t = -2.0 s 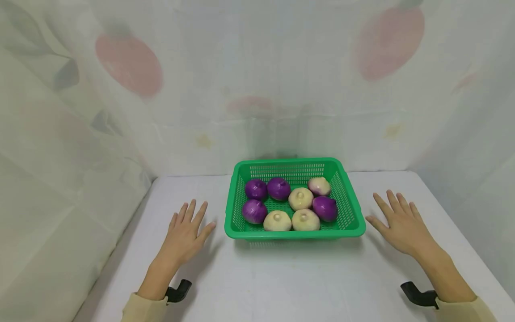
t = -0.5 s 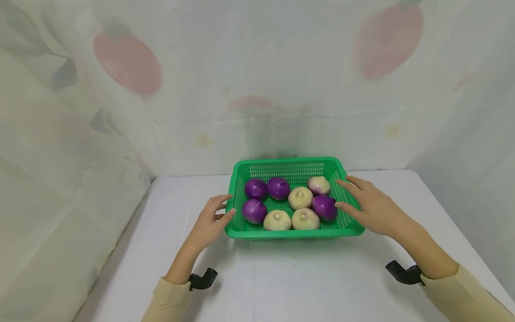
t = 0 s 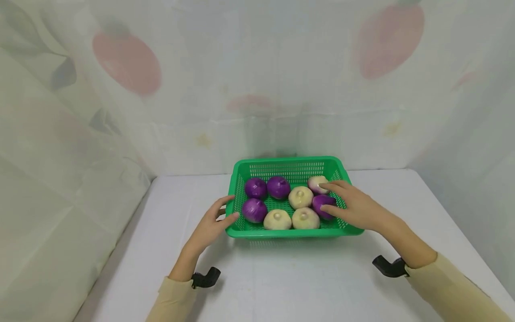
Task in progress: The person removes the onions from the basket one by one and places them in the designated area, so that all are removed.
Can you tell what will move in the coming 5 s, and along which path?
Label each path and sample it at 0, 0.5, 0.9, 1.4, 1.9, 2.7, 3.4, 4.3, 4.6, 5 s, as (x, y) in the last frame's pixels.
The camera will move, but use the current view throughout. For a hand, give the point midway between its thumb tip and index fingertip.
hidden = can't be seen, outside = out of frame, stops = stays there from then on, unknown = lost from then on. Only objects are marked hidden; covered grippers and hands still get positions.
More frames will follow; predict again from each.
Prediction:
white onion: (306, 219) (306, 219) (306, 219) (303, 219) (300, 219) (300, 215) (314, 200) (343, 188) (354, 182) (365, 177)
right hand: (316, 198) (304, 202) (298, 210) (293, 216) (293, 219) (293, 214) (307, 199) (338, 187) (350, 180) (363, 174)

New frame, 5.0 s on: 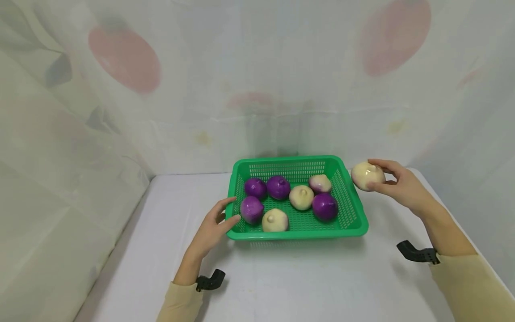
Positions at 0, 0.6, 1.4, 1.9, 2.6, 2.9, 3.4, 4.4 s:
right hand: (365, 173) (370, 172) (361, 180) (366, 177) (364, 161) (353, 159) (329, 169) (287, 197)

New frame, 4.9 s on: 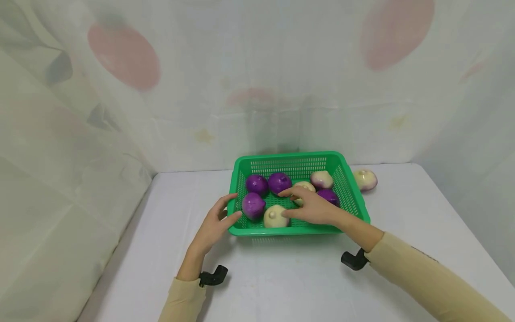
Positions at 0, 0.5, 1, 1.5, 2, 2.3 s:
white onion: (277, 217) (277, 217) (276, 217) (276, 217) (280, 210) (284, 206)
right hand: (275, 205) (270, 207) (268, 214) (268, 216) (271, 206) (276, 203)

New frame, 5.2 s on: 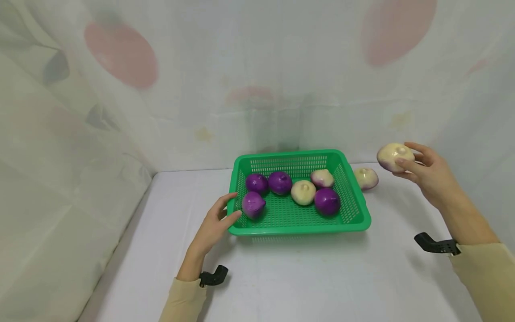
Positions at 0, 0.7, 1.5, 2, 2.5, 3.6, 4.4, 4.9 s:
white onion: (395, 158) (397, 167) (394, 179) stops
right hand: (397, 153) (398, 161) (398, 174) (397, 173) (399, 172) (373, 156) (337, 173) (323, 185)

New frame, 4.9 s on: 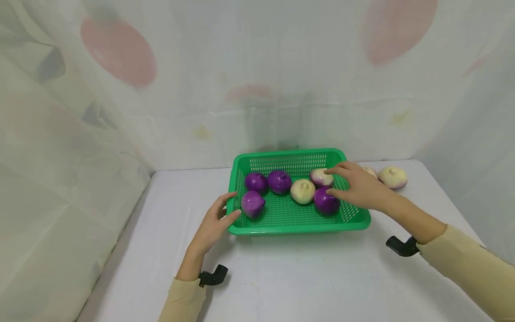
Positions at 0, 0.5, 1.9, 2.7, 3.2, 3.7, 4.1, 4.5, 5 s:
purple onion: (327, 200) (327, 200) (324, 203) (333, 194) (351, 187) (370, 182) (381, 184) (391, 190) (395, 196)
right hand: (323, 184) (315, 198) (312, 208) (321, 198) (338, 191) (356, 185) (368, 187) (378, 192) (384, 199)

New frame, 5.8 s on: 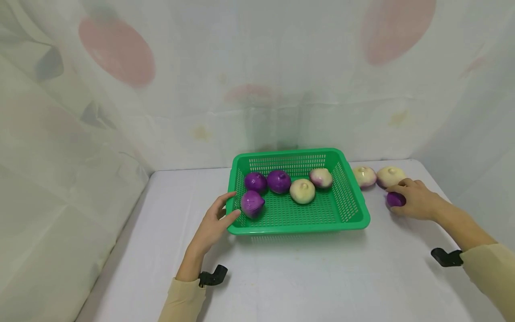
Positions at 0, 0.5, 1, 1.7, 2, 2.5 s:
right hand: (385, 201) (385, 197) (372, 183) (347, 173) (337, 169) (317, 165)

